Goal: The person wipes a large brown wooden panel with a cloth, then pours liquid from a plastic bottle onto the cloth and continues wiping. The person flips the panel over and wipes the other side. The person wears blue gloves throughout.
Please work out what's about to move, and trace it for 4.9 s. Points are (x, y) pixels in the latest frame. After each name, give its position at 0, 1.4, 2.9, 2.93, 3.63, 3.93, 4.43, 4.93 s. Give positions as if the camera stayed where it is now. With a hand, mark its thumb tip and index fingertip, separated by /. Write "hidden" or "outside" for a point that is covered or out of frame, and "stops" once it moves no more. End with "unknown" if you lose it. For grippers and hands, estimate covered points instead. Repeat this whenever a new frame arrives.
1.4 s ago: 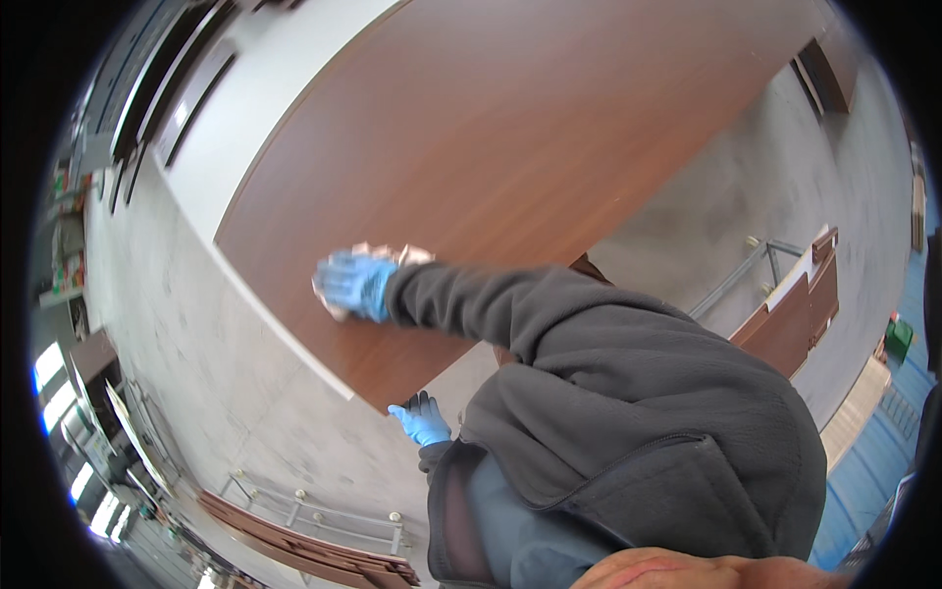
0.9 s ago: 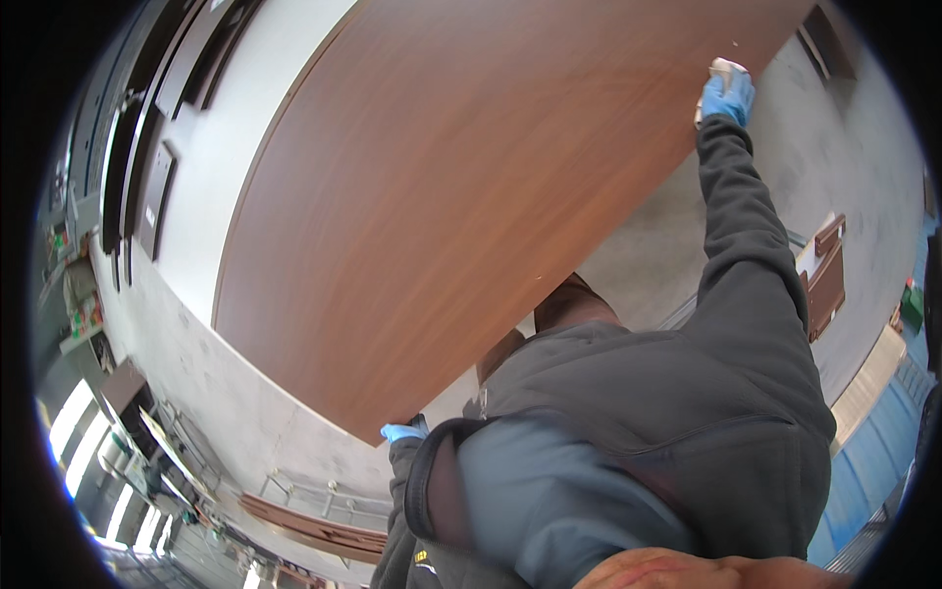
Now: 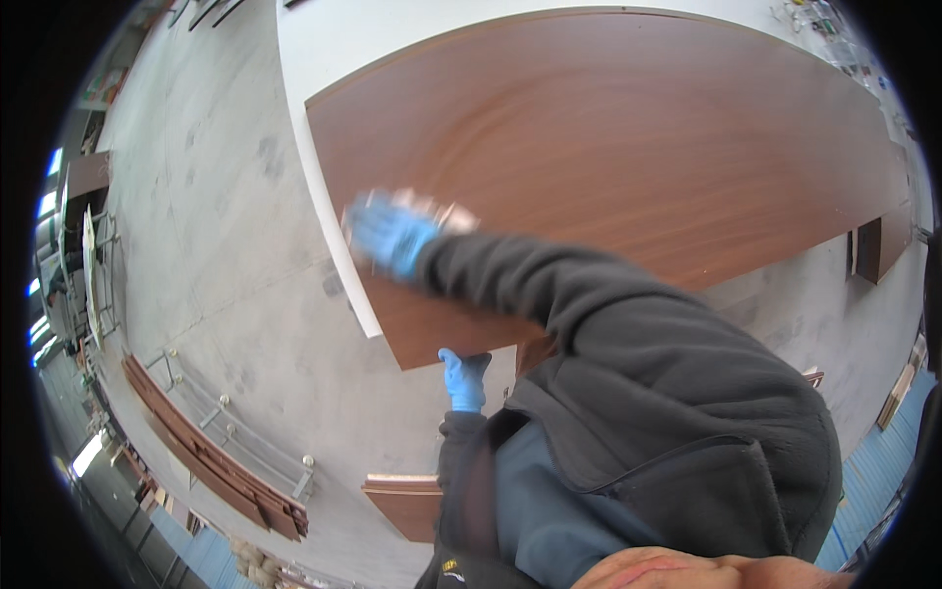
off-white wiping cloth: (409, 218) (838, 176) (724, 35) (729, 34) (862, 136) (857, 112) stops
left hand: (440, 348)/(463, 335) (446, 329)/(460, 317) (637, 203)/(585, 193) (637, 204)/(584, 194) (621, 208)/(568, 198) (618, 210)/(568, 198) unknown
right hand: (376, 246)/(356, 230) (820, 169)/(824, 170) (691, 43)/(674, 20) (694, 41)/(679, 19) (849, 129)/(856, 131) (797, 54)/(798, 53) (775, 52)/(776, 51) (770, 49)/(770, 49)

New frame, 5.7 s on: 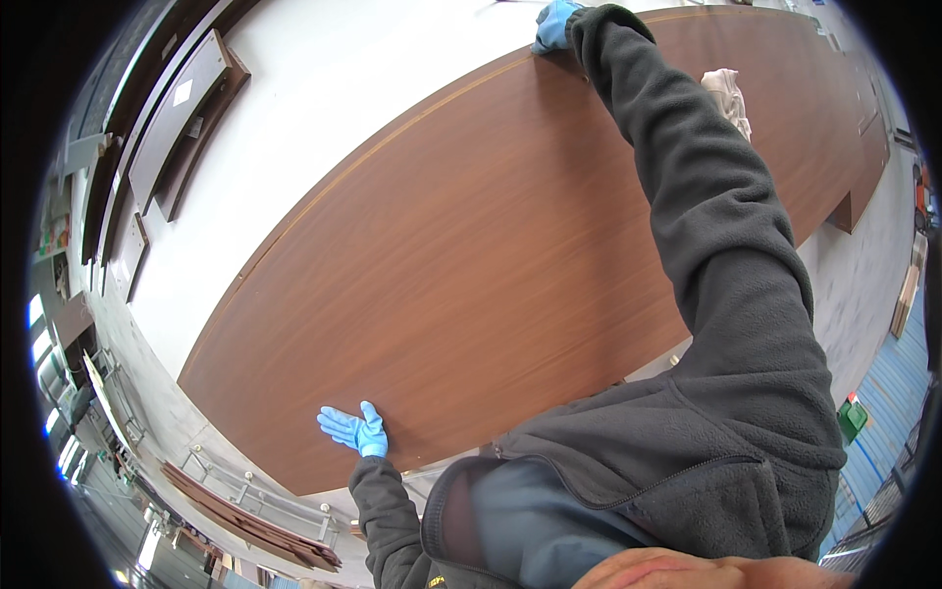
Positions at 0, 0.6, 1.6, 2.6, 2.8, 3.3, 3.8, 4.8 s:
off-white wiping cloth: (727, 100) (727, 100) (727, 100) (727, 100) (727, 100) (624, 79) (292, 219) (274, 197)
right hand: (524, 44)/(541, 43) (525, 45)/(544, 42) (526, 50)/(545, 43) (547, 3)/outside (649, 30)/(678, 9) (610, 72)/(614, 63) (313, 215)/(297, 186) (287, 186)/(297, 147)

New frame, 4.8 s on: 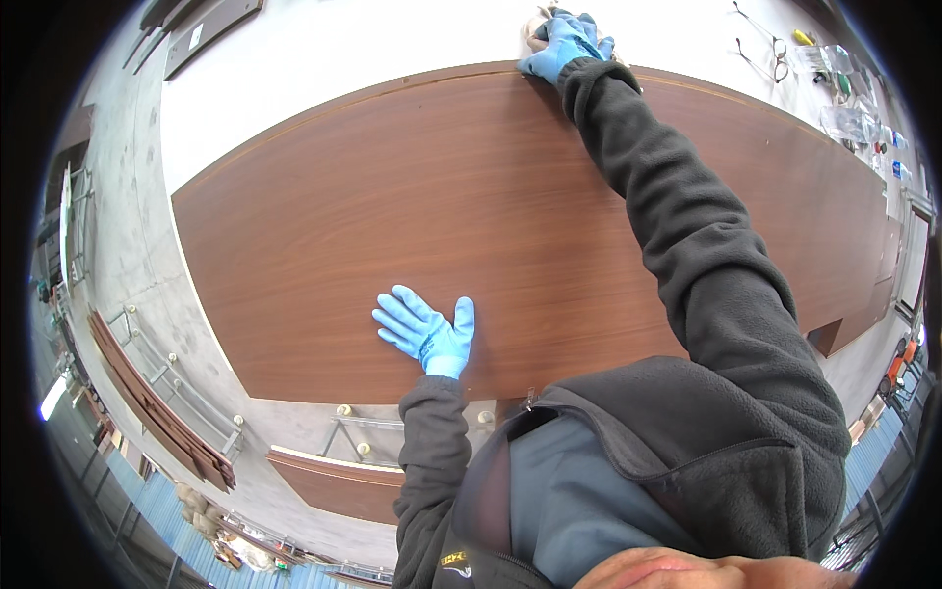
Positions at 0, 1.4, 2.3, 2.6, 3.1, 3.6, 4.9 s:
off-white wiping cloth: (559, 35) (820, 245) (782, 332) (790, 320) (848, 295) (799, 264) (698, 361)
right hand: (532, 40)/(554, 20) (807, 238)/(810, 236) (749, 317)/(764, 303) (757, 312)/(770, 299) (822, 277)/(835, 274) (768, 275)/(774, 258) (691, 364)/(675, 373)

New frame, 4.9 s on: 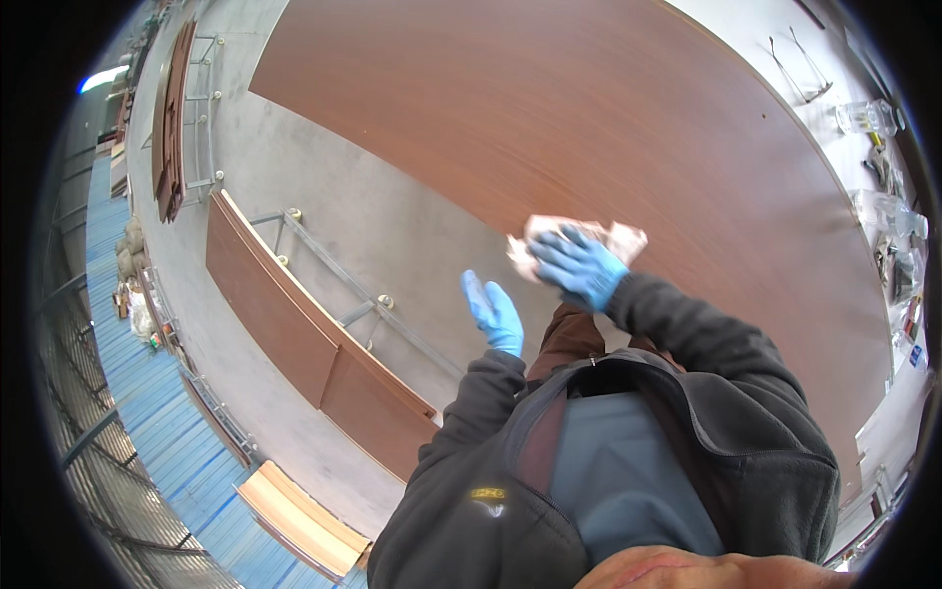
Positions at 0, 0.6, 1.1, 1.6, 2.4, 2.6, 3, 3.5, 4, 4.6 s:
off-white wiping cloth: (567, 243) (595, 250) (412, 139) (294, 102) (226, 102) (267, 48) outside (282, 18) outside (227, 27)
left hand: (496, 282)/(472, 271) (482, 281)/(469, 278) (378, 232)/(376, 233) (303, 187)/(307, 190) (251, 136)/(255, 144) (261, 141)/(278, 151) (263, 91)/(277, 94) (263, 102)/(274, 106) (257, 100)/(272, 104) (261, 104)/(272, 113)
right hand: (567, 288)/(539, 261) (589, 298)/(573, 261) (418, 184)/(388, 152) (296, 120)/(275, 113) (228, 81)/(236, 80) (266, 39)/(273, 36) outside (272, 29)/(272, 22) outside (234, 17)/(235, 18)

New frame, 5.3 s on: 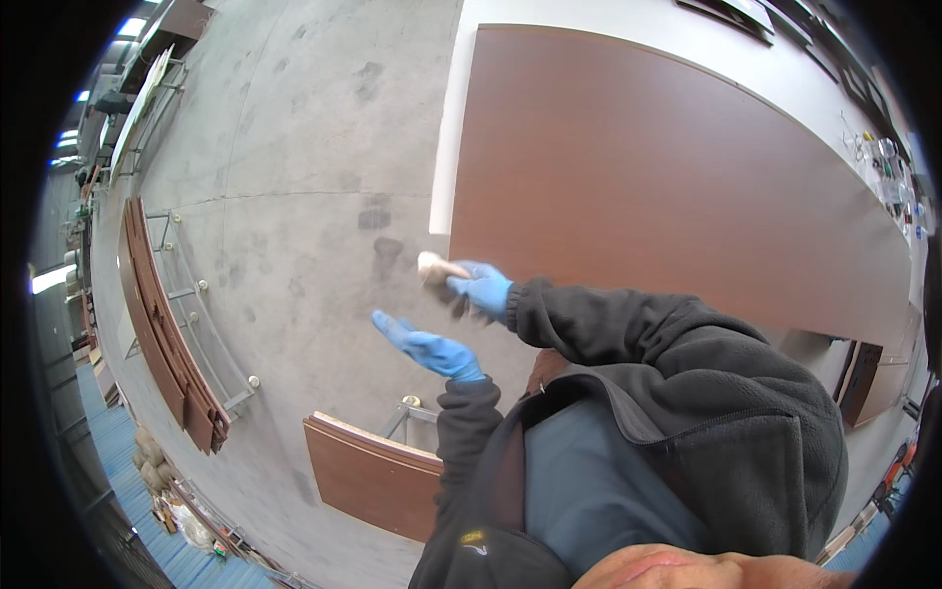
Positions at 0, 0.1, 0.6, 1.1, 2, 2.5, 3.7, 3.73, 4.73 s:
off-white wiping cloth: (445, 278) (430, 321) (627, 231) (741, 251) (844, 286) (873, 294) (892, 318) (892, 318) (887, 302)
left hand: (418, 324)/(408, 318) (420, 329)/(419, 325) (465, 340)/(466, 350) (610, 307)/(597, 297) (846, 280)/(847, 262) (853, 263)/(851, 241) (839, 321)/(830, 339) (839, 323)/(827, 343) (831, 331)/(812, 345)
right hand: (450, 288)/(439, 281) (432, 328)/(425, 326) (586, 270)/(594, 235) (706, 265)/(725, 240) (830, 284)/(837, 270) (865, 290)/(870, 279) (897, 308)/(894, 304) (897, 309)/(894, 305) (884, 311)/(885, 297)

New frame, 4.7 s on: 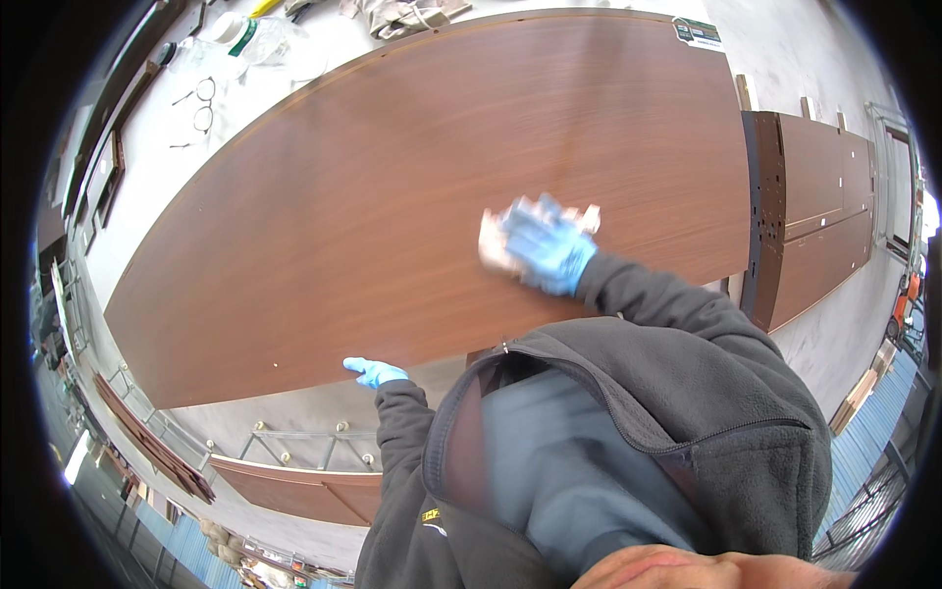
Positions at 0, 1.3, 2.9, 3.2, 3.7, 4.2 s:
off-white wiping cloth: (523, 239) outside (381, 9) stops
left hand: (345, 359)/(362, 367) (344, 369)/(352, 354) (324, 375)/(317, 378) (337, 372)/(330, 374) (331, 389)/(325, 392) (280, 377)/(294, 355)
right hand: (532, 256)/(515, 227) (359, 52)/(343, 16) (367, 74)/(401, 58) (352, 74)/(372, 59) (292, 113)/(288, 106) (376, 343)/(367, 315)

